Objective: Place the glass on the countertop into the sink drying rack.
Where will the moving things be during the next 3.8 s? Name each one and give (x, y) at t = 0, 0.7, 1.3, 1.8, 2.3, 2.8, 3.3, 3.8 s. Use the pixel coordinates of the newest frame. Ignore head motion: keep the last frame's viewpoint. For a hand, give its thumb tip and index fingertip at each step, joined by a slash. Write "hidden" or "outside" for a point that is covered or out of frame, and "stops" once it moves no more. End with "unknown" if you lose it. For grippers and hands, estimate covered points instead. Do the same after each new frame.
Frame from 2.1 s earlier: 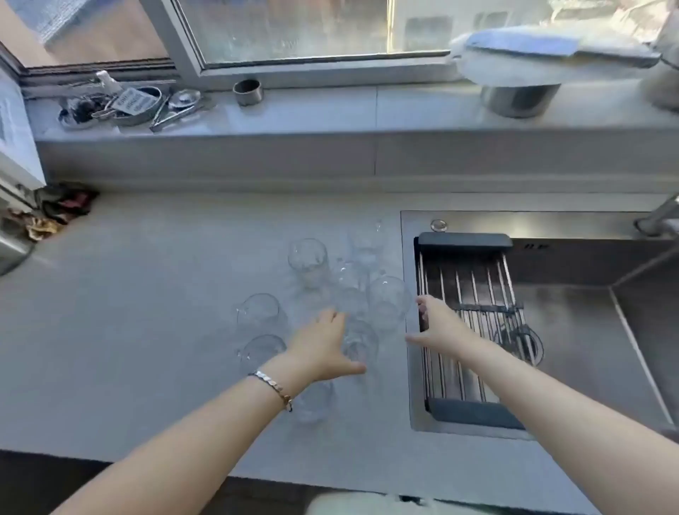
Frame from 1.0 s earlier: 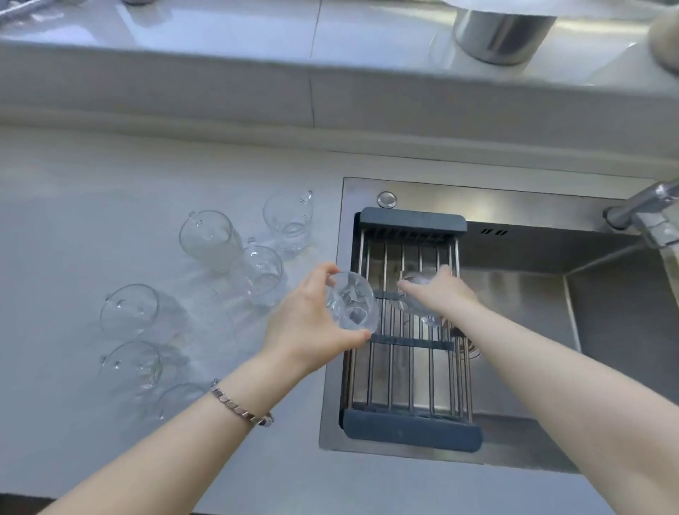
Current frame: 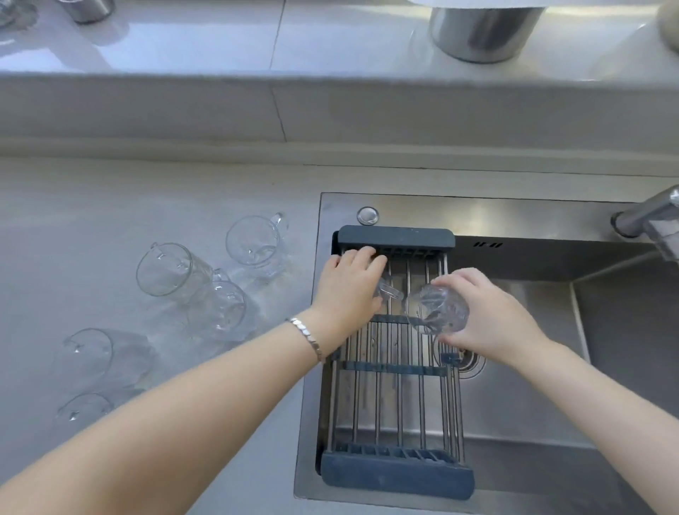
clear glass mug: (380, 282) (376, 270) (366, 268) stops
clear glass mug: (437, 309) (421, 272) stops
clear glass mug: (256, 245) (256, 245) (256, 245) (306, 279) (384, 338) (357, 323) (374, 316) (370, 315)
clear glass mug: (217, 307) (217, 307) (217, 307) (227, 311) (273, 343) (332, 358) (431, 346) (416, 333)
left hand: (386, 292)/(384, 249) (355, 278)/(380, 239) (256, 321)/(237, 261) (239, 338)/(232, 277) (286, 366)/(279, 292) (342, 355)/(314, 305) (369, 335)/(377, 285) (364, 331)/(375, 284)
right hand: (436, 334)/(428, 284) (397, 276)/(438, 256) (286, 296)/(310, 241) (283, 304)/(315, 273) (367, 313)/(409, 305) (363, 411)/(361, 328) (413, 362)/(446, 324) (401, 346)/(430, 316)

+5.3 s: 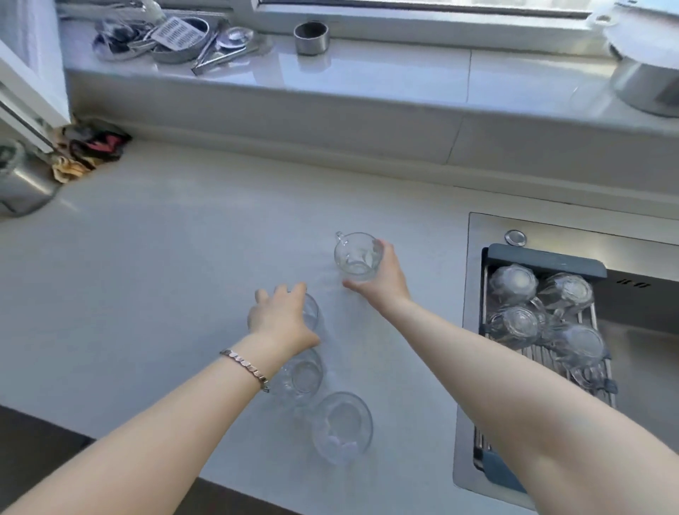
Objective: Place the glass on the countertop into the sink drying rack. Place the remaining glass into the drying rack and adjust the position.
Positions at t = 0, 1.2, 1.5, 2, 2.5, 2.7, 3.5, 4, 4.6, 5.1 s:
clear glass mug: (359, 256) (515, 373) (562, 380) (522, 379) (515, 375) (523, 372) (510, 370) stops
clear glass mug: (299, 313) (468, 370) (517, 395) (598, 410) (558, 388) (568, 391) stops
clear glass mug: (296, 376) (296, 376) (296, 376) (296, 376) (296, 376) (296, 376) (303, 378) (423, 391) (448, 418) (603, 477)
clear glass mug: (341, 427) (341, 427) (341, 427) (341, 427) (341, 427) (341, 427) (392, 434) (582, 462) (541, 438) (542, 439)
left hand: (311, 331)/(302, 290) (494, 394)/(482, 329) (551, 391)/(512, 345) (531, 393)/(541, 355) (520, 389)/(533, 354) (519, 378)/(536, 339) (313, 397)/(314, 339) (440, 409)/(434, 344) (459, 437)/(451, 366) (624, 465)/(568, 408)
right hand: (342, 283)/(374, 240) (505, 366)/(524, 347) (563, 452)/(576, 369) (597, 426)/(620, 388) (554, 399)/(590, 374) (568, 419)/(574, 389) (382, 476)/(395, 399) (556, 439)/(575, 452) (527, 406)/(532, 427) outside/(613, 451)

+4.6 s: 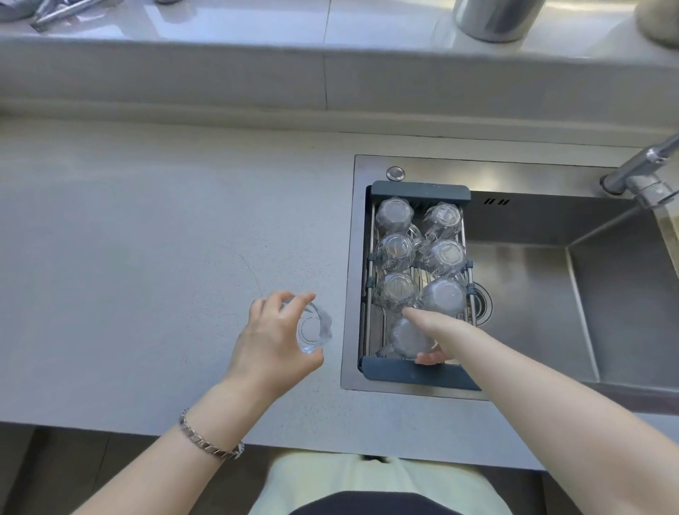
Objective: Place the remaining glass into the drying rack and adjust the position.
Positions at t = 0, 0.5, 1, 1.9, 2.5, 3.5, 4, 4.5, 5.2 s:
clear glass mug: (440, 221) (440, 221) (440, 221) (440, 221) (440, 221) (447, 213) (477, 212) (444, 217) (433, 217)
clear glass mug: (309, 325) (416, 340) (462, 335) (442, 336) stops
left hand: (319, 339)/(312, 282) (428, 326)/(399, 295) (408, 358)/(415, 314) (405, 345)/(404, 310) (409, 345)/(406, 308) (385, 218)/(414, 199) (379, 214)/(406, 193) (382, 215)/(400, 192) (384, 217)/(404, 189)
right hand: (401, 313)/(412, 332) (411, 394)/(423, 318) (457, 355)/(455, 303) (437, 370)/(435, 333) (428, 357)/(437, 328) (476, 231)/(446, 209) (471, 200)/(499, 207) (445, 195)/(470, 205) (420, 227)/(451, 209)

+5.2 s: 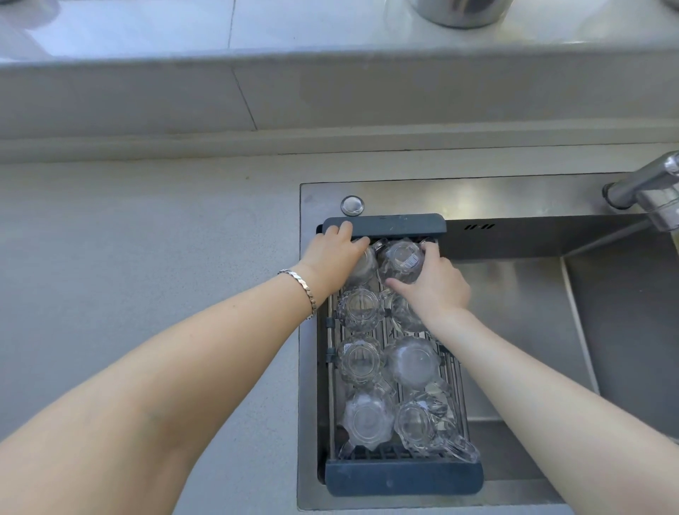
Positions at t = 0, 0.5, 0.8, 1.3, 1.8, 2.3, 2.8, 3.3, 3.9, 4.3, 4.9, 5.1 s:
clear glass mug: (413, 361) (413, 361) (413, 361) (413, 361) (413, 361) (413, 361) (409, 359) (483, 362) (411, 365) (413, 360) (415, 364) (415, 367)
left hand: (342, 265)/(364, 227) (362, 295)/(365, 259) (373, 325)/(369, 282) (371, 320)/(359, 286) (372, 321)/(365, 277) (374, 319)/(361, 273) (341, 365)/(391, 340) (360, 390)/(367, 329) (383, 378)/(352, 341) (375, 378)/(364, 334) (368, 377)/(367, 327) (342, 407)/(395, 382)
right hand: (386, 276)/(424, 247) (402, 325)/(428, 278) (396, 329)/(416, 282) (430, 337)/(390, 294) (393, 329)/(422, 284) (400, 329)/(417, 283) (392, 382)/(413, 334) (474, 391)/(487, 328) (430, 394)/(389, 348) (409, 380)/(432, 331) (407, 380)/(436, 334) (403, 446)/(423, 382)

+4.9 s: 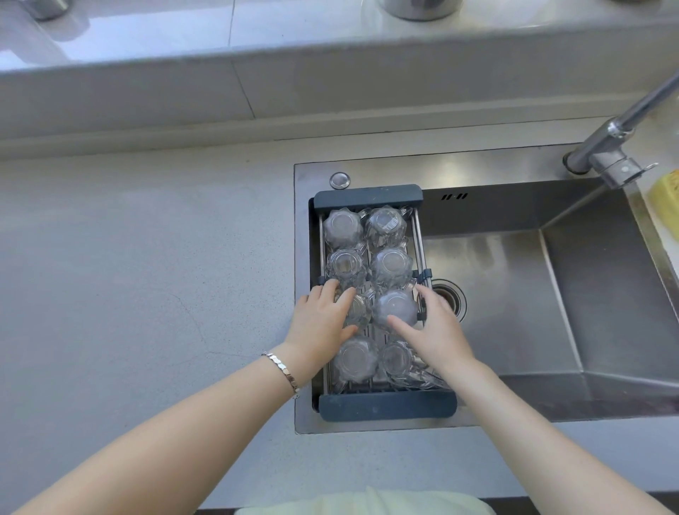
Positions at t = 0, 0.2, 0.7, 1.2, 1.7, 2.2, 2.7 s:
clear glass mug: (401, 360) (398, 359) (433, 347) (460, 348) (417, 365) (399, 359) (398, 362)
clear glass mug: (355, 359) (357, 361) (365, 358) (377, 349) (358, 354) (355, 364) (354, 359)
left hand: (354, 321)/(353, 280) (332, 345)/(378, 323) (350, 359)/(398, 345) (376, 378)/(365, 325) (379, 360)/(331, 344) (366, 377)/(350, 342) (363, 372)/(348, 339)
right hand: (387, 319)/(413, 283) (384, 373)/(403, 324) (423, 379)/(431, 314) (453, 386)/(464, 321) (427, 402)/(397, 346) (419, 377)/(410, 336) (392, 390)/(401, 337)

